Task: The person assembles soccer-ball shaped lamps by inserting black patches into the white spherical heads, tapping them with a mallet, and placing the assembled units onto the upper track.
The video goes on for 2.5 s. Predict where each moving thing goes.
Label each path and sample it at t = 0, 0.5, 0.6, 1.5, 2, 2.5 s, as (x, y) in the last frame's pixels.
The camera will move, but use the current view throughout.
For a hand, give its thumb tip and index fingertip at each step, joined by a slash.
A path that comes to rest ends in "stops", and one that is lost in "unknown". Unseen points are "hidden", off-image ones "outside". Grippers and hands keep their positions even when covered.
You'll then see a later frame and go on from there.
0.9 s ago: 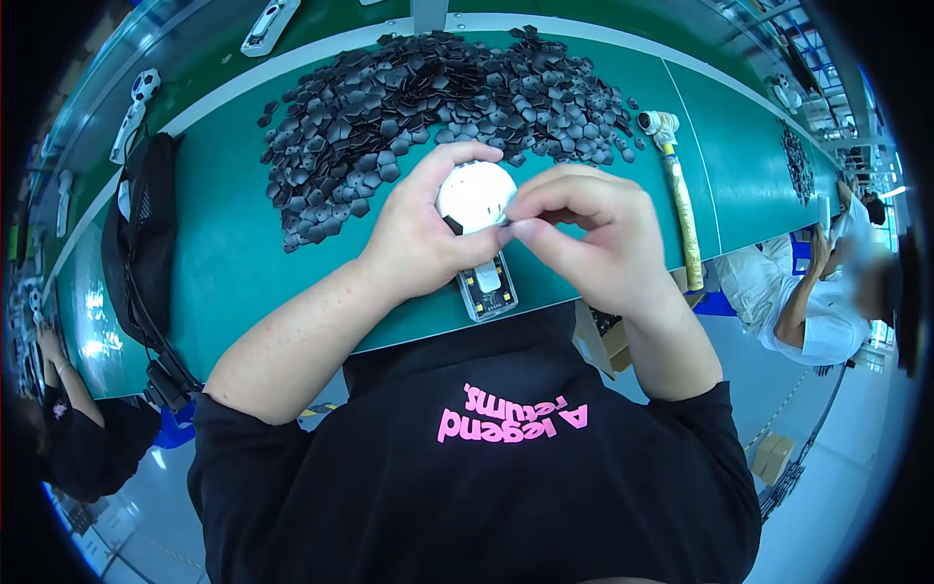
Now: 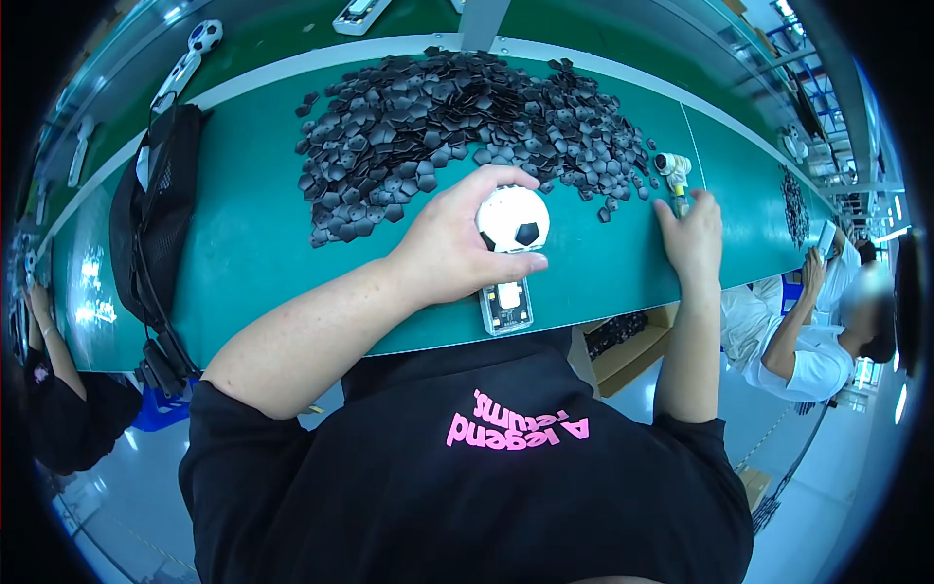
white soccer-ball lamp: (509, 257) (511, 257) (511, 258) (506, 263) (476, 210) outside
yellow-handled mallet: (683, 213) (636, 292) (631, 292) (720, 212) (720, 212) hidden
left hand: (534, 262)/(530, 186) (530, 269)/(532, 189) (530, 265)/(531, 189) (527, 247)/(531, 194) (457, 162)/(459, 128) (531, 255)/(541, 210)
right hand: (669, 196)/(692, 192) (642, 309)/(638, 301) (629, 311)/(632, 307) (628, 203)/(655, 174) (496, 294)/(522, 216) (633, 24)/(664, 13)

